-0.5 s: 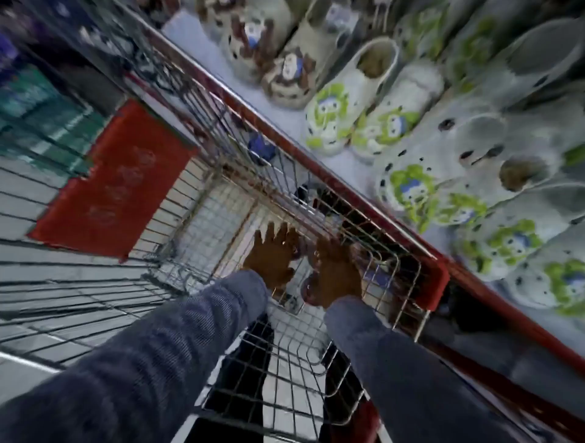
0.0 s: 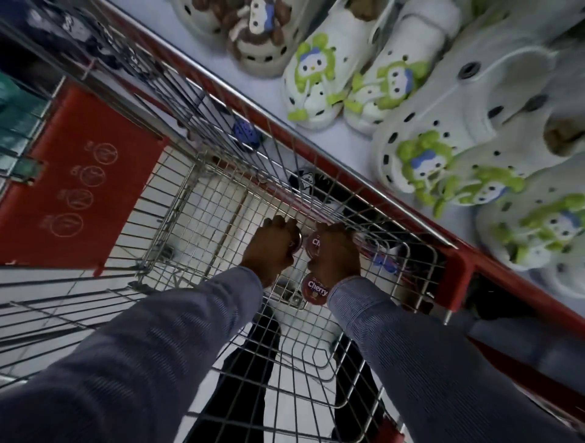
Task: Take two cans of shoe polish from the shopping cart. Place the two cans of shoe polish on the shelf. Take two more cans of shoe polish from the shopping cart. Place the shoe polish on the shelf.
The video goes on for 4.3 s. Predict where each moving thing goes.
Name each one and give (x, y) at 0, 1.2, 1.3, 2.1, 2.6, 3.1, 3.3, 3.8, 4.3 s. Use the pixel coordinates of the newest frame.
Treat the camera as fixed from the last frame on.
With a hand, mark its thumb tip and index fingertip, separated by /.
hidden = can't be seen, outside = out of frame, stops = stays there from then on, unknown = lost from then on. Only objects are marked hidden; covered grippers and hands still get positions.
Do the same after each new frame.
round red Cherry shoe polish tin: hidden hidden hidden hidden (255, 329) (254, 287) (254, 271) (253, 235) hidden
round red Cherry shoe polish tin: (316, 289) (316, 289) (316, 289) (316, 289) (316, 289) (319, 275) (321, 266) (330, 230) hidden

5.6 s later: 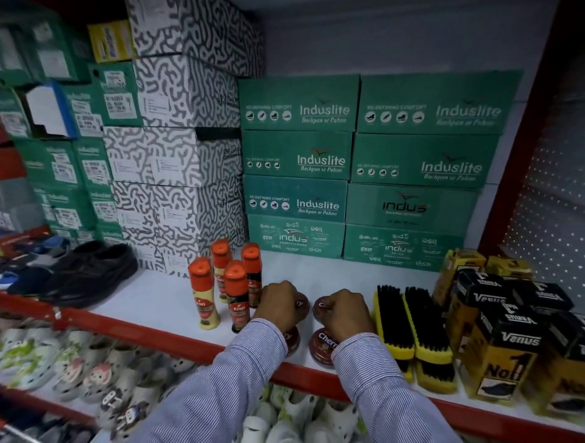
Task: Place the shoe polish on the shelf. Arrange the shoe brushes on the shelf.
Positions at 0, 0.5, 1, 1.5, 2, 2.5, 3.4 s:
round red Cherry shoe polish tin: (326, 346) (326, 346) (325, 342) (323, 334) (322, 335) (322, 335) (326, 339)
left hand: (306, 301)/(301, 303) (301, 304)/(302, 305) (293, 346)/(300, 331) (302, 336)/(287, 335) (299, 335)/(283, 331) (297, 337)/(281, 332) (383, 351)/(403, 324)
right hand: (321, 311)/(320, 316) (326, 312)/(321, 309) (318, 352)/(320, 345) (318, 343)/(314, 335) (319, 345)/(314, 333) (323, 349)/(316, 337) (437, 360)/(420, 320)

